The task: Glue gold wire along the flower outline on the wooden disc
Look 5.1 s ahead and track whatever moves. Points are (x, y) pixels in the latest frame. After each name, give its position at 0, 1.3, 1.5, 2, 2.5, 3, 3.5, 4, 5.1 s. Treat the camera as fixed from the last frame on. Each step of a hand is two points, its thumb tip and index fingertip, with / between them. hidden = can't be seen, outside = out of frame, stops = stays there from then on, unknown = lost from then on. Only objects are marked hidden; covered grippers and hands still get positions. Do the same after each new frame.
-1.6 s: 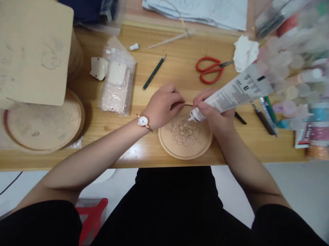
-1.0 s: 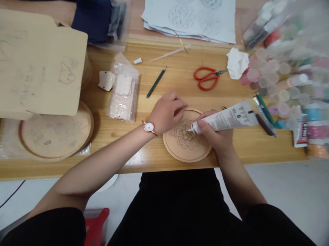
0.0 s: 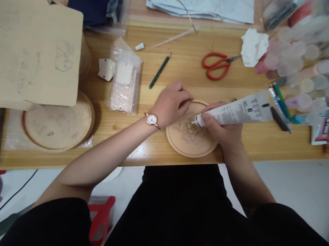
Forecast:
white glue tube: (234, 112) (235, 112) (235, 112) (234, 112) (234, 112) (235, 112) (235, 112) (235, 106) (245, 81)
left hand: (188, 100)/(192, 101) (188, 100)/(192, 101) (188, 101)/(192, 102) (188, 100)/(192, 102) (188, 100)/(192, 102) (188, 101)/(192, 102) (188, 101)/(193, 102) (192, 99)/(195, 101) (205, 82)/(197, 84)
right hand: (201, 114)/(203, 115) (201, 114)/(204, 114) (201, 114)/(204, 114) (201, 114)/(203, 114) (201, 114)/(204, 114) (202, 114)/(204, 114) (203, 113)/(205, 113) (210, 110)/(208, 111) (220, 83)/(215, 89)

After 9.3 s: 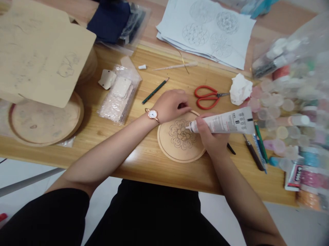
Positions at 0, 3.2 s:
white glue tube: (223, 123) (227, 111)
left hand: (190, 109)/(184, 110) (220, 185)/(200, 195)
right hand: (196, 120)/(196, 122) (224, 122)/(226, 109)

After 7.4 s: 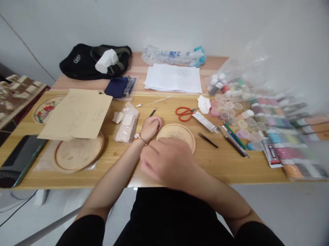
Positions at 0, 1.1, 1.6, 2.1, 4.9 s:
left hand: (164, 119)/(163, 117) (164, 119)/(163, 117) (164, 119)/(163, 117) (165, 119)/(164, 117) (171, 125)/(170, 121)

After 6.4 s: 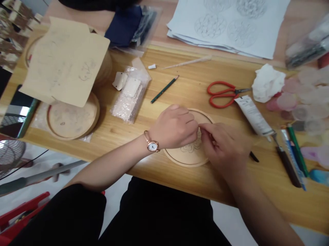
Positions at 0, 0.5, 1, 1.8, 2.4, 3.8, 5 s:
thin gold wire: (199, 126) (197, 116) (206, 119) (202, 122) (197, 123) (194, 126) (193, 128)
left hand: (198, 126)/(188, 129) (194, 121)/(189, 123) (201, 120)/(195, 118) (191, 121)/(183, 128) (195, 125)/(183, 131) (181, 135)/(184, 133) (180, 136)/(185, 132)
right hand: (204, 129)/(197, 127) (201, 121)/(193, 119) (209, 119)/(204, 118) (209, 122)/(204, 122) (201, 125)/(197, 125) (198, 125)/(195, 126) (197, 125)/(195, 126)

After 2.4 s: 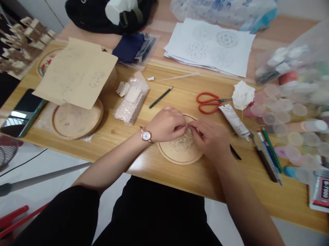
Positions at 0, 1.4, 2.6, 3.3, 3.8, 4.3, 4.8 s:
thin gold wire: (188, 124) (186, 128) (185, 129) (185, 129) (184, 129) (182, 128) (181, 129)
left hand: (186, 126)/(177, 131) (175, 135)/(177, 134) stops

